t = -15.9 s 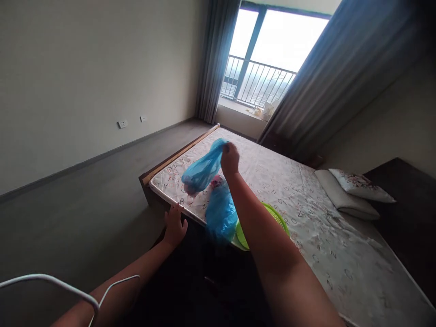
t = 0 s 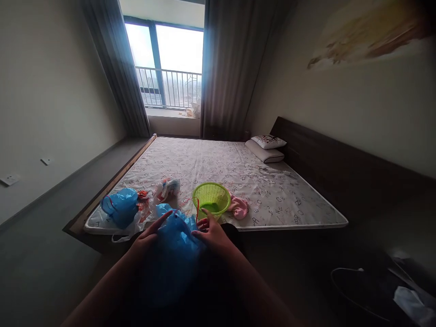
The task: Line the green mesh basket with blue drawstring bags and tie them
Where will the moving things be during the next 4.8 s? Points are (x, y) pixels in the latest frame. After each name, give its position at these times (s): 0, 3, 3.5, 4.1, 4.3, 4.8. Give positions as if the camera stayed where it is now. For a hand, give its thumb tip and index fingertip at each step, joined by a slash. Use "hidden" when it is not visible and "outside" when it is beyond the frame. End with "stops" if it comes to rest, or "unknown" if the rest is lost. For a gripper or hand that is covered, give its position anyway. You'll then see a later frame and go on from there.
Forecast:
blue drawstring bag: (174, 253) (217, 199) (214, 197) (212, 198) (210, 200) (203, 205)
left hand: (160, 234)/(167, 217) (203, 180)/(202, 180) (204, 181)/(202, 175) (209, 200)/(206, 191) (212, 206)/(209, 198) (202, 206)/(203, 201)
right hand: (191, 232)/(198, 212) (194, 217)/(198, 208) (196, 209)/(202, 199) (212, 202)/(211, 198) (215, 199)/(212, 196) (221, 204)/(220, 202)

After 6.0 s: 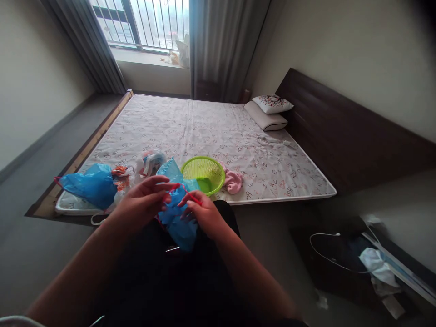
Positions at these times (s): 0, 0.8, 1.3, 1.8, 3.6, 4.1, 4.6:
blue drawstring bag: (178, 207) (181, 191) (175, 203) (175, 207) (181, 192) (186, 186) (190, 181)
left hand: (171, 195)/(169, 182) (187, 210)/(183, 202) (145, 191)/(140, 187) (122, 184)/(114, 180) (136, 184)/(138, 180) unknown
right hand: (184, 201)/(185, 199) (170, 230)/(173, 196) (224, 188)/(215, 185) (209, 199)/(210, 191) (224, 184)/(217, 181) unknown

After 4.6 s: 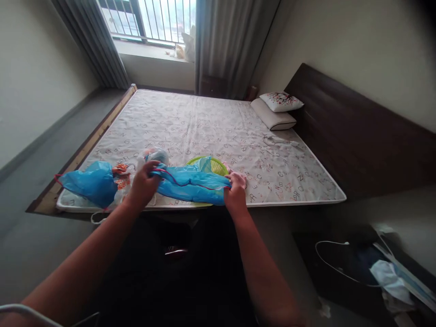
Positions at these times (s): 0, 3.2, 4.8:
blue drawstring bag: (193, 183) (188, 211) (176, 195)
green mesh basket: (206, 173) (183, 199) (179, 183)
left hand: (161, 174)/(161, 168) (184, 196)/(192, 192) (153, 187)/(153, 182)
right hand: (224, 187)/(223, 177) (208, 202)/(210, 187) (207, 186)/(203, 181)

